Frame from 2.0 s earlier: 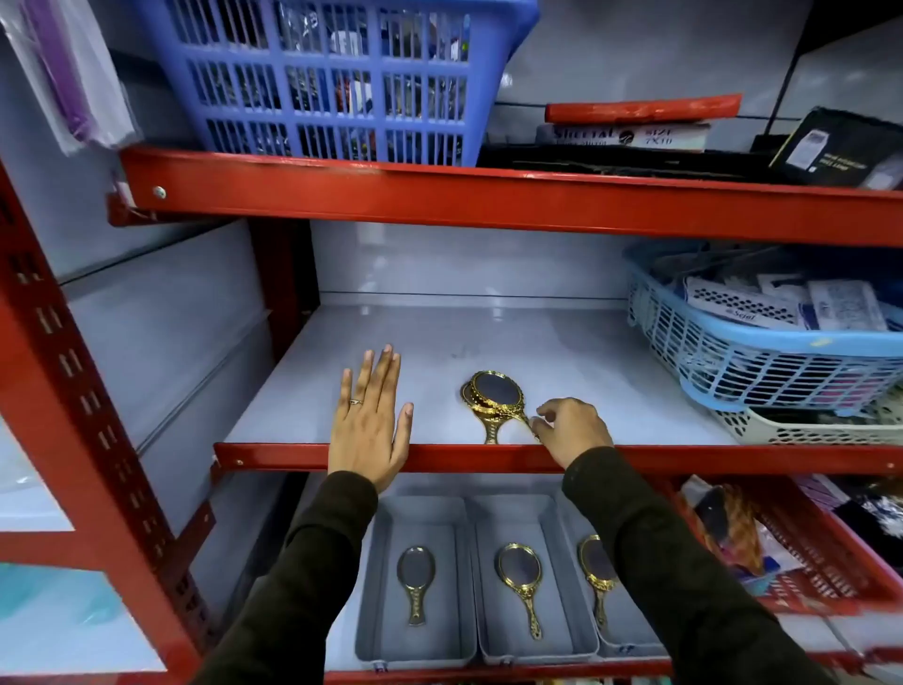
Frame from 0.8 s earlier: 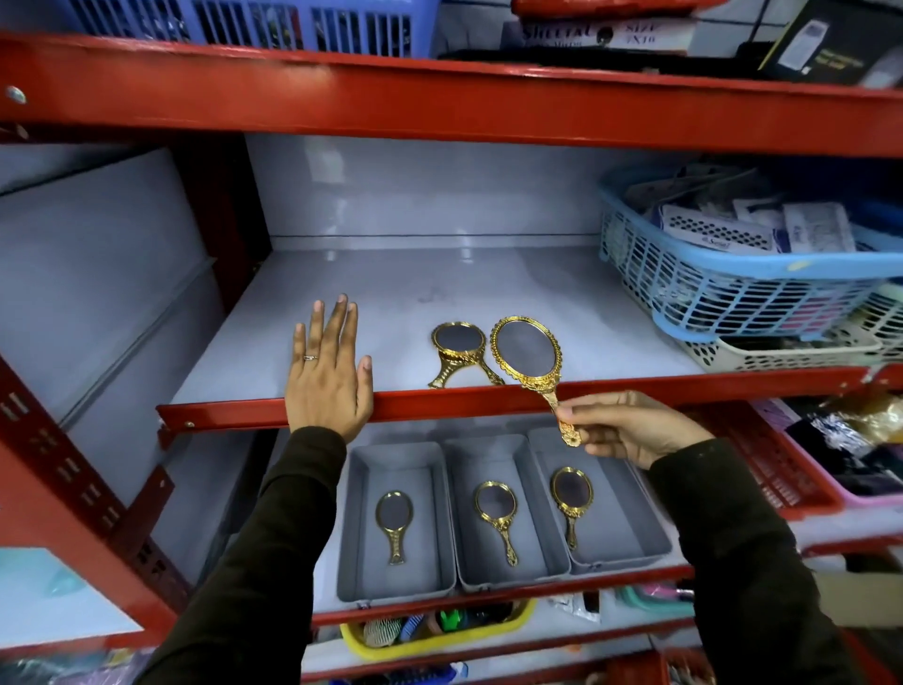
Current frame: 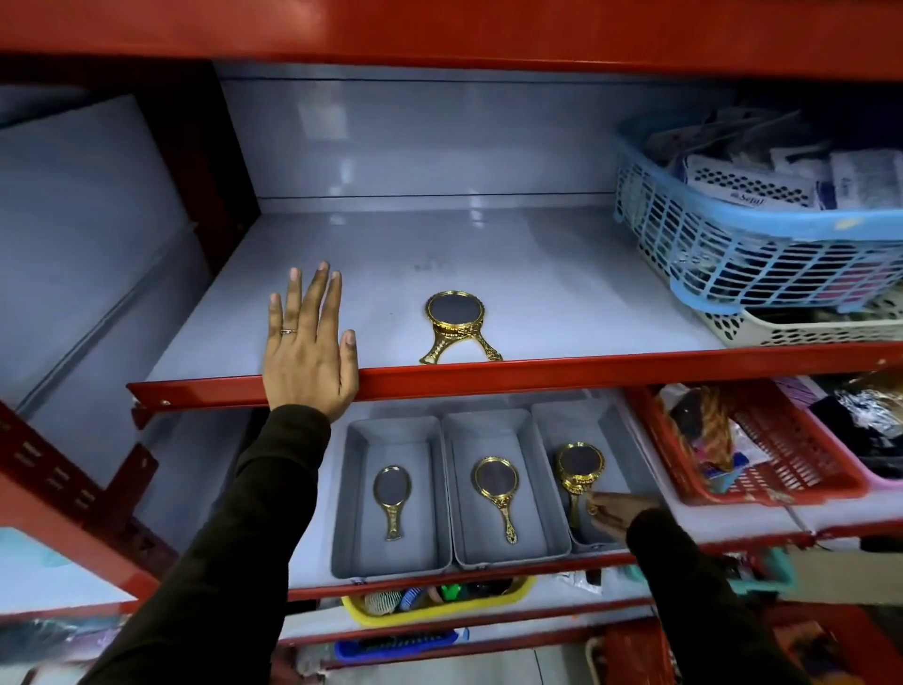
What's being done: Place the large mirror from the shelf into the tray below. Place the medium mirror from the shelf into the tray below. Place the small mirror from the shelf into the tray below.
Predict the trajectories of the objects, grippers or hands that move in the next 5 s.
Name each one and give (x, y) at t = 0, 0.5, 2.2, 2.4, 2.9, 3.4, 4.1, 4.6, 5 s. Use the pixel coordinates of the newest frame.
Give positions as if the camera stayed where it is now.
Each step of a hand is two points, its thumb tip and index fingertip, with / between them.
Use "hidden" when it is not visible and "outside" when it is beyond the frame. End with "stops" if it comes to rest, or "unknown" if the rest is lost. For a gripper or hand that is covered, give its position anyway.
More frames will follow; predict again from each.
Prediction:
medium round gold hand mirror: (459, 315) (459, 315) (471, 391) (486, 472) (500, 484) stops
small oval gold hand mirror: (444, 335) (444, 335) (444, 335) (444, 335) (444, 335) (444, 335) (443, 319) (451, 317) (450, 308)
right hand: (589, 506)/(586, 509) (591, 489)/(588, 494) (490, 465)/(481, 452) (507, 537)/(499, 525) (523, 508)/(514, 519) (499, 485)/(486, 484) (427, 333)/(455, 331) (453, 334)/(482, 324) (444, 344)/(457, 337)

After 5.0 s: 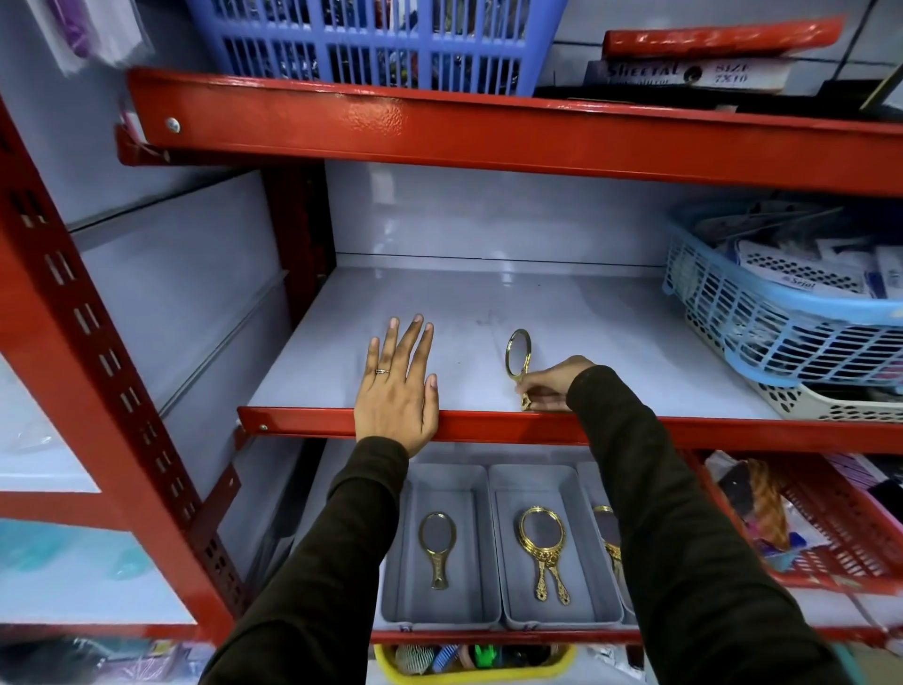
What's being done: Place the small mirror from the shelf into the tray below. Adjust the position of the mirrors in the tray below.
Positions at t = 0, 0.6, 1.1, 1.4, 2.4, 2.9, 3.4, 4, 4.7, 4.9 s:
small oval gold hand mirror: (519, 362) (511, 393) (446, 535) (438, 530) stops
left hand: (429, 377)/(419, 326) (428, 378)/(419, 327) (430, 378)/(424, 327) (431, 379)/(427, 328) (442, 411)/(425, 358) (573, 534)/(568, 509) (635, 508)/(626, 523) (623, 511)/(614, 532) (614, 516)/(613, 530) (623, 516)/(618, 534)
right hand: (515, 394)/(524, 388) (530, 438)/(519, 427) (444, 569)/(453, 555) (444, 552)/(443, 548) (542, 537)/(526, 540) (637, 545)/(620, 544) (675, 517)/(663, 539) (667, 530)/(658, 552) (658, 543)/(648, 553) (659, 544)/(645, 552)

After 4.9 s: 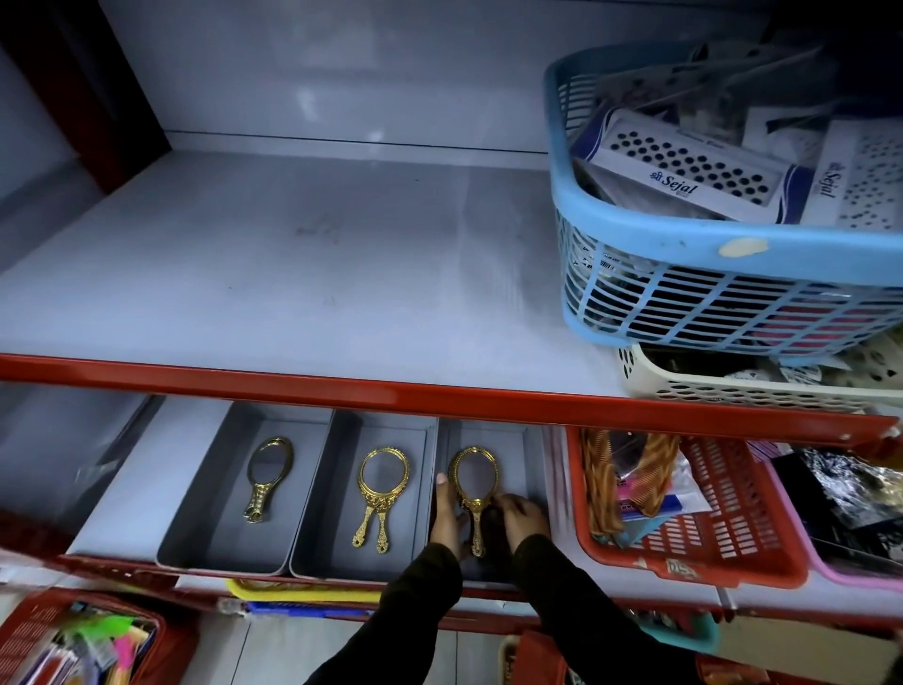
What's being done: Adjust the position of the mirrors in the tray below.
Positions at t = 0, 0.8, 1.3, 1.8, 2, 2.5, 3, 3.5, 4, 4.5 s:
left hand: (442, 475)/(454, 487) (456, 482)/(471, 497) (455, 481)/(477, 500) (451, 476)/(467, 489) (424, 462)/(445, 475) (312, 455)/(338, 479) (316, 474)/(349, 498) (322, 476)/(358, 506) (317, 470)/(351, 496) (196, 437)/(238, 454)
right hand: (497, 501)/(485, 506) (498, 517)/(488, 509) (495, 517)/(488, 507) (503, 508)/(493, 505) (485, 486)/(473, 482) (378, 482)/(379, 479) (374, 499)/(368, 504) (366, 502)/(350, 506) (372, 492)/(361, 497) (272, 451)/(269, 460)

